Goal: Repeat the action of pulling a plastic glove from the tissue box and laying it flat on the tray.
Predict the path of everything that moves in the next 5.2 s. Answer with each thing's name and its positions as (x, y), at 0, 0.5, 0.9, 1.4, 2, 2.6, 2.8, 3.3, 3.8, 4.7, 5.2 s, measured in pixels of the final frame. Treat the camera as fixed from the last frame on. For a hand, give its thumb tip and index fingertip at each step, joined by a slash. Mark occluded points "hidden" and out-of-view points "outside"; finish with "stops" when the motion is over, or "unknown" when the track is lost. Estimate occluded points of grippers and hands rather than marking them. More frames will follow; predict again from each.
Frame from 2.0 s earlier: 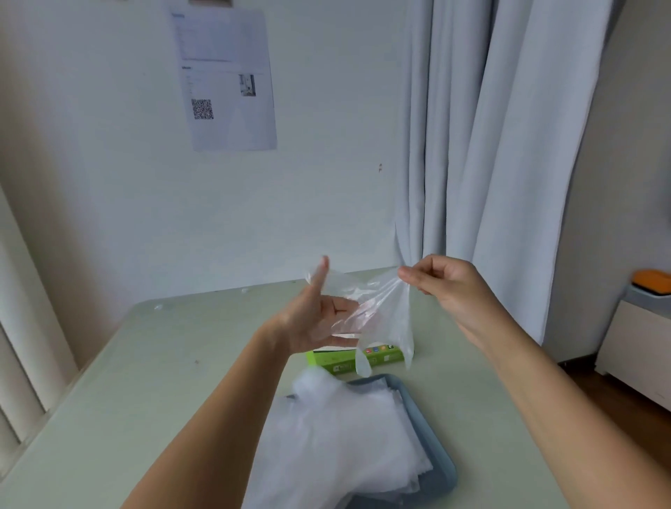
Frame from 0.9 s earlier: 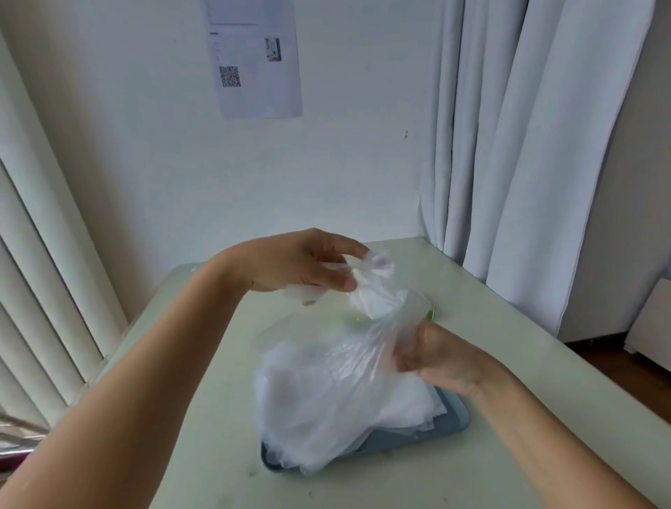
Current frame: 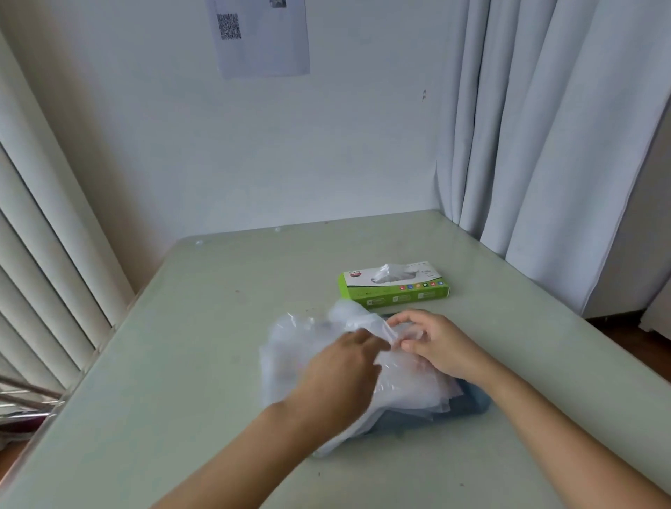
clear plastic glove: (392, 273) (392, 273) (392, 273) (392, 273) (392, 273) (387, 265) (395, 249) (397, 252) (385, 288) (406, 337) (377, 313)
left hand: (380, 351)/(392, 325) (383, 392)/(398, 360) (382, 392)/(389, 352) (361, 392)/(337, 347) (355, 272)/(363, 265) (375, 289)/(373, 272) (375, 290)/(373, 272) (369, 258)/(390, 276) (347, 267)/(404, 319) (410, 324)/(415, 332) (377, 274)/(380, 261)
right hand: (404, 344)/(388, 327) (358, 331)/(363, 307) (372, 305)/(348, 285) (375, 394)/(360, 336) (385, 285)/(387, 260) (400, 262)/(396, 266) (409, 229)/(404, 232) (429, 218)/(429, 229) (423, 243)/(419, 240) (432, 238)/(415, 233) (409, 297)/(411, 297)

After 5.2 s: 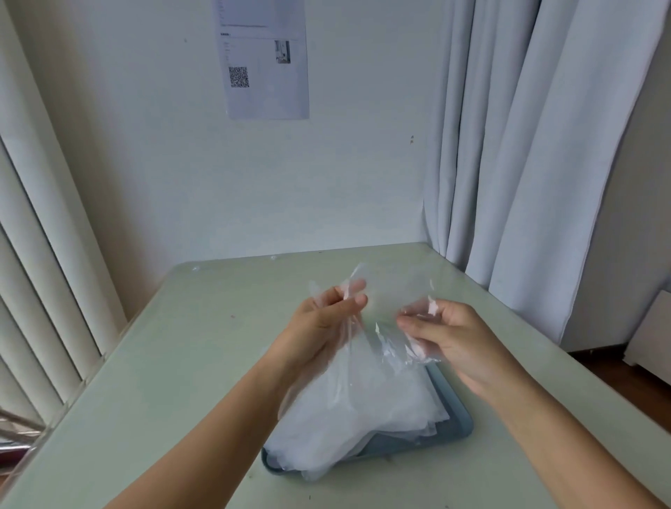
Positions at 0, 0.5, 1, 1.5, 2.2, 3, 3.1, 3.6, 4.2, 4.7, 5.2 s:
clear plastic glove: (367, 336) (336, 375) (343, 386) (342, 386) (360, 384) stops
left hand: (367, 300)/(370, 289) (309, 327)/(308, 322) (379, 376)/(380, 342) (358, 434)/(350, 384) (326, 438)/(325, 390) (369, 315)/(352, 294) stops
right hand: (396, 322)/(398, 322) (389, 357)/(393, 362) (387, 384)/(387, 386) (397, 379)/(399, 364) (371, 419)/(367, 365) (371, 303)/(371, 304) (374, 305)/(372, 305) (367, 307)/(380, 304) (367, 304)/(378, 302) (363, 295)/(376, 299) (370, 301)/(373, 307)

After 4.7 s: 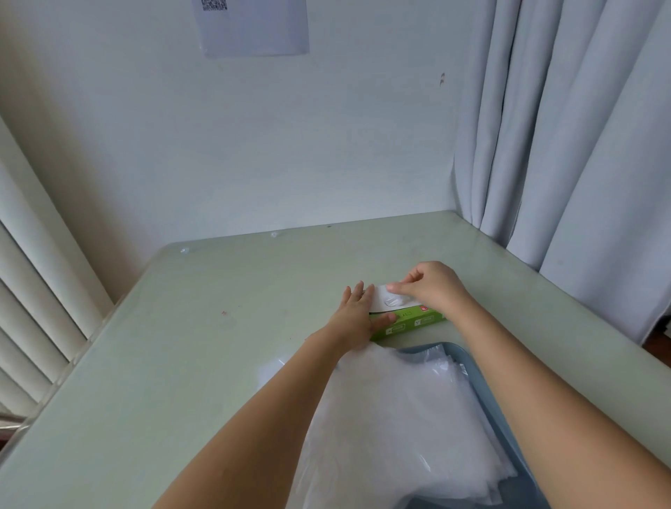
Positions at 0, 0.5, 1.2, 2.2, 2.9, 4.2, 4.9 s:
green and white glove box: (407, 312) (409, 312) (409, 312) (417, 319) (412, 317) (414, 317) (422, 316)
clear plastic glove: hidden hidden (393, 297) (410, 294) (401, 291) (409, 281) (414, 290)
left hand: (393, 312)/(368, 281) (394, 313)/(368, 281) (397, 319)/(369, 282) (400, 328)/(381, 286) stops
right hand: (385, 286)/(402, 290) (394, 293)/(398, 300) (394, 290)/(392, 292) (403, 276)/(406, 270) (413, 290)/(416, 295) (402, 304)/(435, 312) (415, 285)/(431, 294)

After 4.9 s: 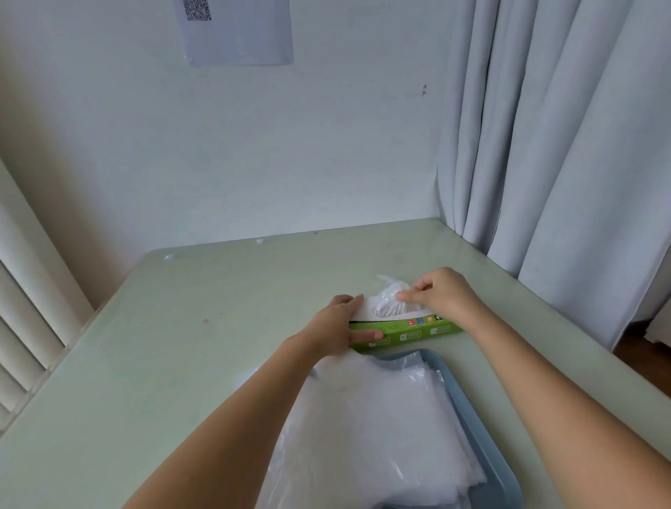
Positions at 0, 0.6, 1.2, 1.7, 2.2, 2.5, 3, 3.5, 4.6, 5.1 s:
clear plastic glove: (394, 297) (399, 293) (387, 295) (403, 279) (390, 283) (396, 262) (402, 267) (383, 289) (463, 254) (335, 349)
left hand: (381, 334)/(360, 293) (380, 334)/(359, 293) (381, 334)/(360, 293) (380, 335)/(359, 293) (384, 338)/(361, 305) (384, 337)/(372, 300) (381, 267)/(377, 262) (345, 277)/(349, 273) (274, 262)/(283, 241) (344, 290)/(399, 343)
right hand: (394, 293)/(410, 301) (418, 283)/(424, 293) (396, 298)/(395, 308) (428, 256)/(425, 260) (402, 255)/(399, 261) (425, 226)/(420, 230) (420, 234)/(415, 243) (416, 273)/(402, 264) (463, 181)/(457, 212) (317, 436)/(350, 387)

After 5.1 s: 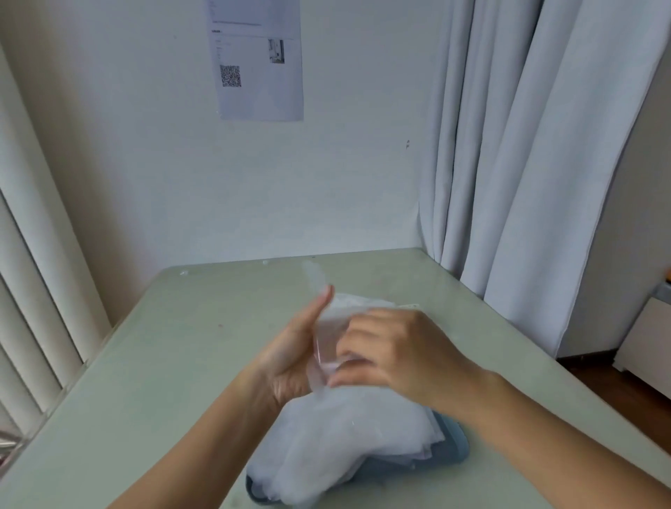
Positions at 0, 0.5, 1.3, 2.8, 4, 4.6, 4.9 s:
clear plastic glove: (335, 331) (335, 347) (329, 405) (343, 416) (343, 416) (343, 416) hidden
clear plastic glove: (355, 314) (355, 314) (355, 314) (355, 314) (389, 289) (358, 303) (373, 363)
left hand: (344, 286)/(379, 322) (331, 336)/(349, 302) (263, 371)/(235, 300) (350, 403)/(341, 358) (385, 341)/(374, 324) (297, 252)/(368, 277) (337, 339)/(350, 329)
right hand: (325, 375)/(346, 350) (412, 359)/(369, 344) (378, 385)/(361, 366) (354, 455)/(335, 384) (426, 278)/(420, 288) (416, 302)/(404, 293) (423, 330)/(400, 329)

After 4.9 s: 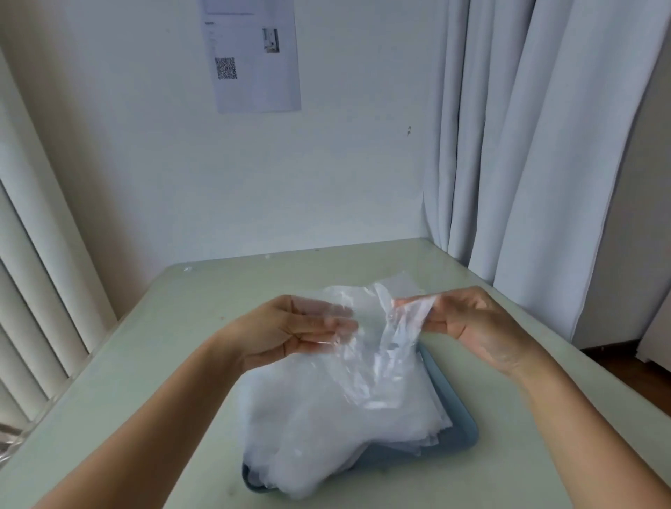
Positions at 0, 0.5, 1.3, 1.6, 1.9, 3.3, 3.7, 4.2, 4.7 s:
clear plastic glove: (369, 341) (328, 343) (326, 397) (335, 410) (331, 401) (367, 416) stops
clear plastic glove: (346, 308) (346, 308) (346, 308) (346, 308) (346, 308) (342, 306) (332, 323) (391, 310) (368, 320)
left hand: (333, 321)/(349, 312) (308, 295)/(327, 290) (309, 347)/(310, 350) (308, 318)/(304, 297) (371, 408)/(365, 365) (393, 333)/(370, 324) (348, 296)/(350, 302) (423, 337)/(429, 337) (306, 304)/(368, 344)
right hand: (422, 305)/(399, 308) (396, 332)/(358, 333) (386, 368)/(394, 379) (392, 381)/(405, 381) (395, 385)/(418, 384) (381, 396)/(380, 368) (383, 392)/(395, 376) (412, 287)/(383, 292) (422, 301)/(391, 279)

